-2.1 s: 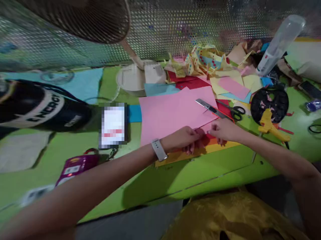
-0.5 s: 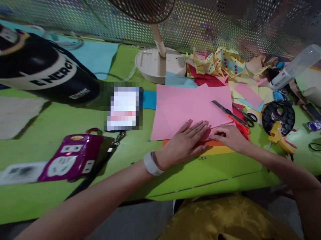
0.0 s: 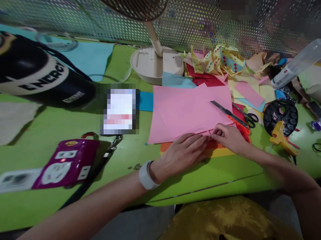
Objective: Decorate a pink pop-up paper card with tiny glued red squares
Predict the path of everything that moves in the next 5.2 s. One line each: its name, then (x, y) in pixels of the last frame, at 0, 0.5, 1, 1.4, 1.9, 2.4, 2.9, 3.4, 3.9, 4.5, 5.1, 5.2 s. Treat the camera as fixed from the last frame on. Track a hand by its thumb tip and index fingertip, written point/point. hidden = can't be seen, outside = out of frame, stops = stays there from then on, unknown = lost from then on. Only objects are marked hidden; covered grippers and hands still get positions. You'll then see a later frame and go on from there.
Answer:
folded pink paper piece: (208, 135) (208, 135) (208, 134) (208, 135) (209, 135) (208, 135) (205, 136) (208, 135) (206, 135) (204, 130) stops
left hand: (206, 153)/(209, 143) (207, 156)/(213, 142) (206, 154)/(208, 140) (207, 156)/(208, 137) (207, 155)/(206, 138) (208, 153)/(206, 141) (201, 152)/(201, 143) (213, 136)/(201, 150) (209, 138)/(195, 152) (200, 126)/(192, 134) (195, 132)/(194, 134) (196, 132)/(193, 136)
right hand: (209, 136)/(213, 137) (209, 136)/(213, 138) (213, 136)/(215, 136) (215, 137)/(216, 136) (211, 136)/(217, 135) (212, 136)/(217, 136) (212, 135)/(216, 135) (212, 135)/(216, 135) (212, 135)/(216, 135) (216, 129)/(216, 125) (218, 124)/(214, 126) (217, 128)/(212, 127)

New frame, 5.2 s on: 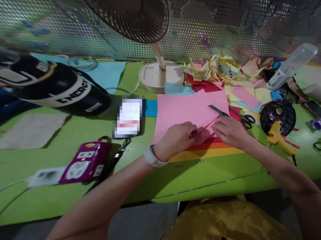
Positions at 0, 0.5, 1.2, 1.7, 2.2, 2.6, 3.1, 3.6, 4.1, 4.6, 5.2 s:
folded pink paper piece: (204, 132) (201, 133) (206, 136) (207, 134) (206, 136) (205, 137) (205, 137) (207, 140) stops
left hand: (195, 134)/(193, 138) (194, 138)/(191, 140) (201, 148)/(202, 145) (200, 150)/(210, 138) (204, 150)/(205, 132) (204, 151)/(205, 131) (205, 150)/(208, 132) (204, 156)/(209, 138) (206, 156)/(210, 137) (208, 160)/(206, 141) (209, 159)/(205, 142)
right hand: (214, 129)/(211, 129) (213, 132)/(207, 134) (213, 132)/(210, 132) (216, 129)/(209, 132) (216, 132)/(208, 135) (216, 134)/(205, 135) (215, 130)/(207, 133) (213, 134)/(209, 136) (209, 133)/(211, 134) stops

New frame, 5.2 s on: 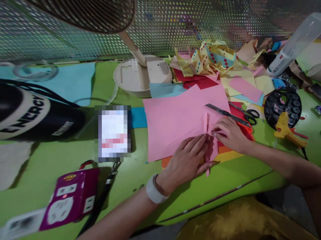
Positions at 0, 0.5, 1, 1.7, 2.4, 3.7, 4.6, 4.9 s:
left hand: (216, 164)/(209, 145) (216, 163)/(210, 144) (214, 160)/(210, 143) (210, 154)/(209, 141) (213, 140)/(208, 143) (209, 141)/(203, 143) (203, 137)/(198, 145) (202, 135)/(199, 143)
right hand: (213, 133)/(213, 134) (216, 131)/(212, 133) (216, 134)/(208, 132) (213, 133)/(207, 130) (216, 133)/(207, 130) (215, 133)/(207, 130) (219, 131)/(213, 131) (211, 139)/(213, 138)

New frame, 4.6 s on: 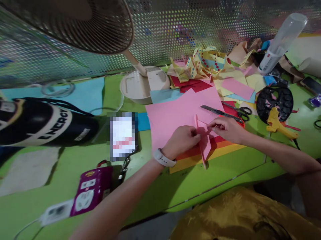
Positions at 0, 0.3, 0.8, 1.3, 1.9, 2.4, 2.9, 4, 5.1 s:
left hand: (199, 135)/(195, 142) (198, 133)/(195, 140) (201, 142)/(201, 140) (202, 152)/(202, 149) (203, 152)/(204, 149) (203, 152)/(202, 147) (200, 151)/(203, 144) (209, 149)/(202, 140) (208, 148)/(202, 140)
right hand: (213, 128)/(207, 129) (206, 136)/(209, 136) (211, 136)/(210, 136) (210, 136)/(210, 138) (207, 136)/(205, 135) (210, 140)/(211, 142) (211, 139)/(211, 141) (212, 137)/(211, 139) (212, 135)/(208, 133)

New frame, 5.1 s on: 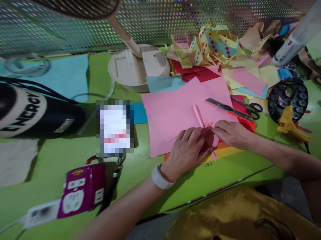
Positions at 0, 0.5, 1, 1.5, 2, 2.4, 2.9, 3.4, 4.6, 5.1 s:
left hand: (214, 147)/(207, 137) (212, 146)/(208, 139) (211, 145)/(212, 130) (212, 145)/(210, 132) (211, 145)/(210, 134) (211, 145)/(210, 133) (209, 135)/(199, 139) (212, 130)/(197, 137) (208, 132)/(198, 136) (209, 132)/(198, 136)
right hand: (218, 132)/(213, 130) (219, 136)/(217, 136) (224, 138)/(218, 137) (223, 137)/(215, 131) (224, 136)/(216, 131) (218, 146)/(213, 133) (217, 144)/(212, 133) (218, 142)/(211, 133) (220, 142)/(212, 131) (220, 141)/(212, 129)

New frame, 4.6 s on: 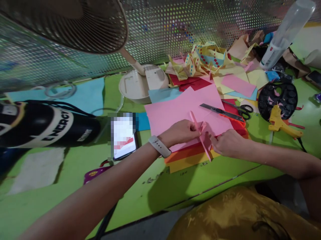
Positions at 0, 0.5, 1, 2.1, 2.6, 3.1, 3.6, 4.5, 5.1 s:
folded pink paper piece: (203, 135) (203, 135) (201, 134) (202, 132) (198, 137) (202, 136) (210, 138) (207, 125) (197, 118)
left hand: (202, 134)/(193, 138) (203, 134)/(193, 138) (194, 126)/(191, 133) (196, 126)/(196, 134) (201, 131)/(201, 138) (204, 139)/(199, 145) (204, 151)/(209, 138) (200, 125)/(205, 124) (192, 110)/(196, 110)
right hand: (216, 143)/(208, 134) (216, 142)/(208, 132) (213, 134)/(208, 132) (211, 133)/(212, 134) (207, 136)/(214, 136) (205, 137)/(217, 138) (207, 144)/(209, 144) (213, 119)/(212, 124) (247, 90)/(242, 96)

